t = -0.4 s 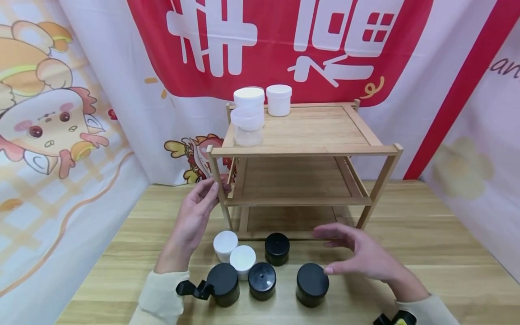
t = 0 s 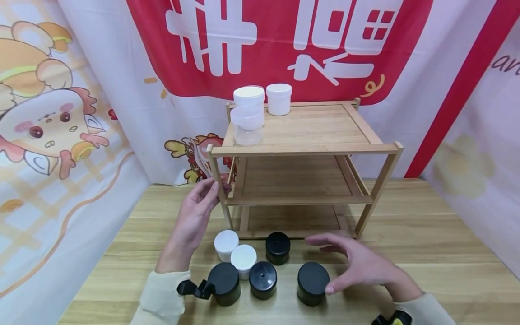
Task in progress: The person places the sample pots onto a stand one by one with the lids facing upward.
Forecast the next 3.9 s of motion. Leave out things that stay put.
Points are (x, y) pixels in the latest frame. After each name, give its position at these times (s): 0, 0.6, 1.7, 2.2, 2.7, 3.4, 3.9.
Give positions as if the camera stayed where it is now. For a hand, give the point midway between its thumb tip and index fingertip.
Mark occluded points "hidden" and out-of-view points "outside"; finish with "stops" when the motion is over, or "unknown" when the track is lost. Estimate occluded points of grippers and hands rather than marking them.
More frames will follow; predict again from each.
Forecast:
large matte black sample pot: (313, 283) (313, 283) (311, 275) (315, 261) (319, 249) (328, 232) (334, 212)
right hand: (312, 260) (310, 272) (309, 271) (313, 258) (317, 247) (326, 230) (332, 208)

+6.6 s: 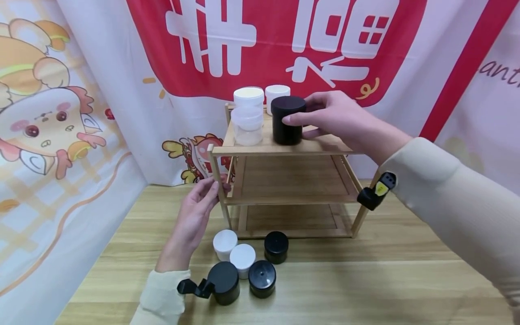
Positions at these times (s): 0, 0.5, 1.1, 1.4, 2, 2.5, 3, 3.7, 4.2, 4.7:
large matte black sample pot: (288, 120) (284, 113) (280, 110) stops
right hand: (286, 114) (284, 106) (280, 103) (279, 102) (281, 103) (282, 103) (282, 105) (298, 95) (329, 108) (351, 143)

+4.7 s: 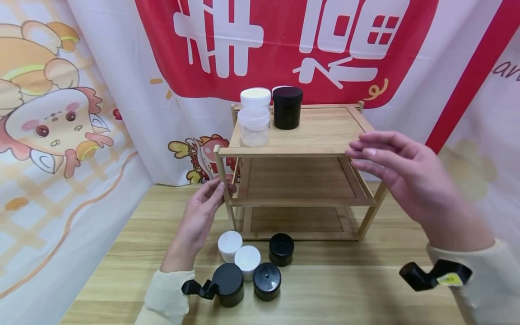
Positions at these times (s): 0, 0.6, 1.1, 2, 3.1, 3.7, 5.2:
right hand: (360, 145) (327, 199) (308, 219) (292, 234) (280, 243) (279, 246) (282, 240)

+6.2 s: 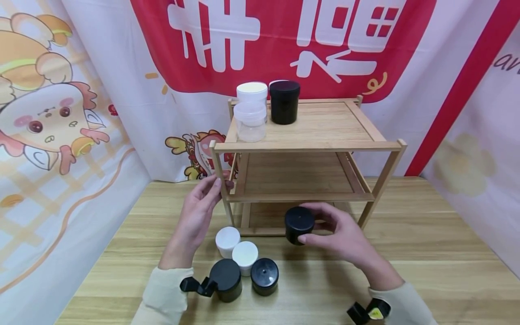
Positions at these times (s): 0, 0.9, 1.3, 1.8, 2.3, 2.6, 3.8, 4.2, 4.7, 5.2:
glossy black sample pot: (299, 225) (312, 216) (316, 212) (307, 217) (314, 200) (317, 186) (324, 137) (306, 128) (294, 122) (287, 121)
right hand: (296, 221) (309, 211) (312, 207) (303, 213) (311, 196) (314, 181) (322, 129) (305, 118) (291, 112) (288, 111)

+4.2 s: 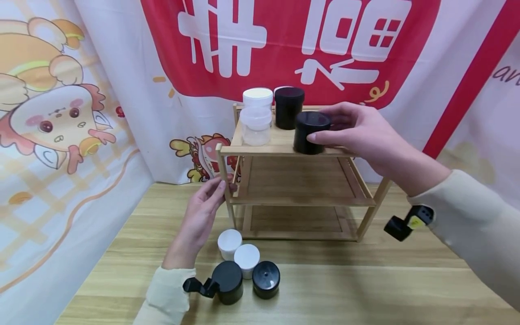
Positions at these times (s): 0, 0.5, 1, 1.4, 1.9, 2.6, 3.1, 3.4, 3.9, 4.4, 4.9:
glossy black sample pot: (311, 133) (299, 126) (293, 126) stops
right hand: (310, 123) (296, 117) (292, 116) (294, 119) (293, 121) (292, 121) (301, 111) (318, 105) (329, 147) (310, 199) (282, 242)

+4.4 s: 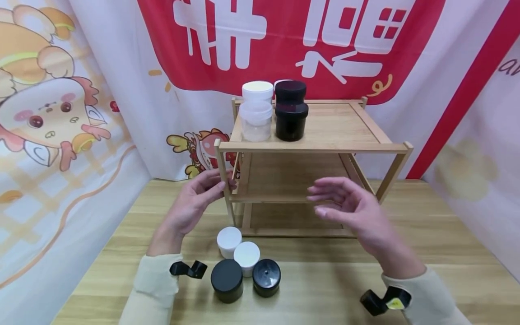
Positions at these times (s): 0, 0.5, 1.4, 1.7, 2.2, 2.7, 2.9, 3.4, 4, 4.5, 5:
glossy black sample pot: (266, 277) (266, 277) (266, 277) (267, 277) (267, 278) (267, 277) (267, 277) (267, 278) (267, 279) (273, 269) (287, 249)
right hand: (312, 197) (283, 241) (268, 265) (266, 268) (264, 275) (265, 274) (265, 274) (265, 274) (265, 275) (271, 265) (285, 246)

